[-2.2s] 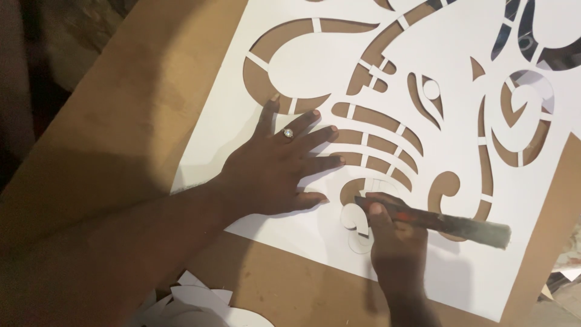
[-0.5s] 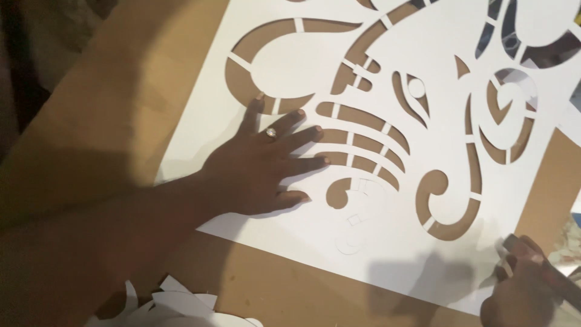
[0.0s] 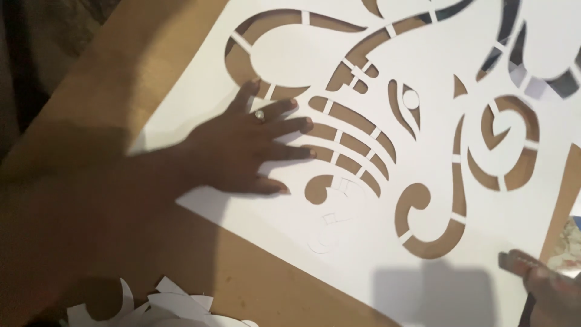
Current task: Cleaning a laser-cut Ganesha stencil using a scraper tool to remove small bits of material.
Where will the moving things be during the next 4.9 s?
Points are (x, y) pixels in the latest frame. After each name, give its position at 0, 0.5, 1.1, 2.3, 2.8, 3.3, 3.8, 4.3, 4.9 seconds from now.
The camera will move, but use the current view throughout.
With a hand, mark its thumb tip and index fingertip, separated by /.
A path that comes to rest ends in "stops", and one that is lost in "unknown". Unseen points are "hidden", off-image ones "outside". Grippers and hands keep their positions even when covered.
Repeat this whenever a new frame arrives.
white Ganesha stencil sheet: (381, 122) (379, 117) (366, 106) (365, 107) (362, 108) stops
long metal scraper blade: (543, 277) (485, 239) (377, 165) (346, 140) (335, 150) (373, 160) (413, 187) (408, 188) (398, 197)
left hand: (283, 189)/(308, 148) (291, 188)/(313, 144) (297, 153)/(302, 128) (297, 155)/(305, 128) (296, 158)/(303, 127) (294, 158)/(305, 126) (299, 177)/(303, 126) stops
right hand: (580, 276)/(561, 267) (429, 244)/(424, 231) (326, 179)/(321, 181) (308, 168)/(311, 175) (309, 173)/(311, 178) (321, 173)/(320, 177) (361, 179)/(357, 177) (355, 186)/(351, 187) (347, 194)/(342, 198)

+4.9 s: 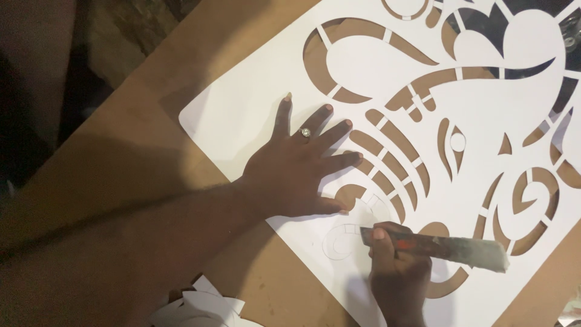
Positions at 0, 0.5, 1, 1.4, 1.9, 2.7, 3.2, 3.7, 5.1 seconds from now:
long metal scraper blade: (434, 247) (433, 242) (431, 241) (425, 219) (414, 220) (432, 236) (435, 233) (429, 218) hidden
right hand: (381, 232)/(372, 234) (381, 229)/(372, 233) (379, 228)/(370, 235) (376, 222)/(370, 226) (369, 228)/(363, 236) (382, 227)/(371, 234) (381, 225)/(373, 232) (376, 228)/(373, 231) unknown

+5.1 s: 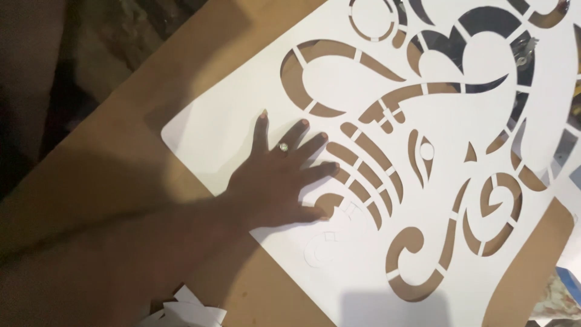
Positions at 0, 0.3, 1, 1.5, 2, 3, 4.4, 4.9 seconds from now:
white Ganesha stencil sheet: (393, 159) (391, 167) (389, 164) (388, 167) (391, 168) (389, 171) stops
long metal scraper blade: hidden hidden (422, 235) (411, 225) (403, 219) (402, 211) (409, 213) (414, 218)
left hand: (322, 217)/(334, 166) (323, 258)/(341, 220) (320, 253)/(341, 214) stops

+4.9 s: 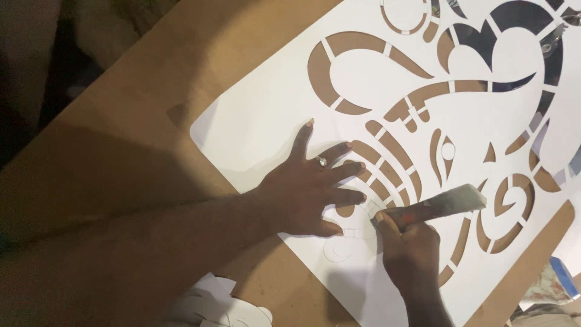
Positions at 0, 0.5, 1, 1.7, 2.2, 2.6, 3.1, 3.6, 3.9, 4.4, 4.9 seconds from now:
long metal scraper blade: (428, 209) (433, 214) (435, 221) (433, 232) (431, 239) (428, 239) (446, 218) (435, 199) (435, 198) (426, 192) (425, 187)
right hand: (380, 218)/(380, 221) (381, 219)/(381, 227) (384, 220)/(381, 229) (384, 225)/(372, 237) (381, 225)/(367, 234) (380, 226)/(367, 234) (395, 206)/(391, 201) (383, 199)/(381, 196) stops

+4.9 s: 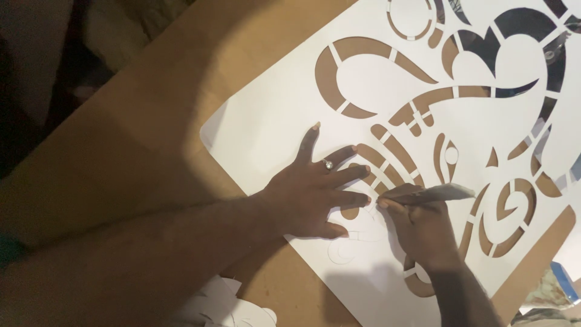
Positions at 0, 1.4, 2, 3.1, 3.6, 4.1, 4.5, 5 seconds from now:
long metal scraper blade: (427, 195) (436, 199) (442, 203) (447, 213) (444, 217) (442, 221) (445, 223) (447, 233)
right hand: (385, 203)/(383, 202) (391, 206)/(390, 204) (395, 213)/(396, 220) (398, 221)/(400, 223) (398, 223)/(396, 223) (396, 225)/(396, 230) stops

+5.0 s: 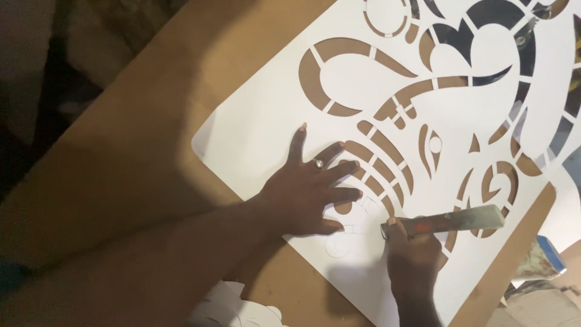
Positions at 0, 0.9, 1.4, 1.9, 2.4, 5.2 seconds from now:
white Ganesha stencil sheet: (402, 153) (399, 152) (396, 152) (395, 153) (394, 154) (379, 146)
long metal scraper blade: (442, 223) (439, 234) (432, 242) (429, 248) (424, 252) outside
left hand: (337, 233)/(356, 195) (335, 231)/(353, 195) (333, 231)/(350, 194) (333, 230)/(349, 194) (333, 230)/(350, 195) (323, 235)/(338, 210)
right hand: (392, 222)/(389, 225) (391, 225)/(383, 237) (385, 230)/(376, 236) (381, 234)/(373, 234) (377, 233)/(371, 238) (409, 326)/(403, 319)

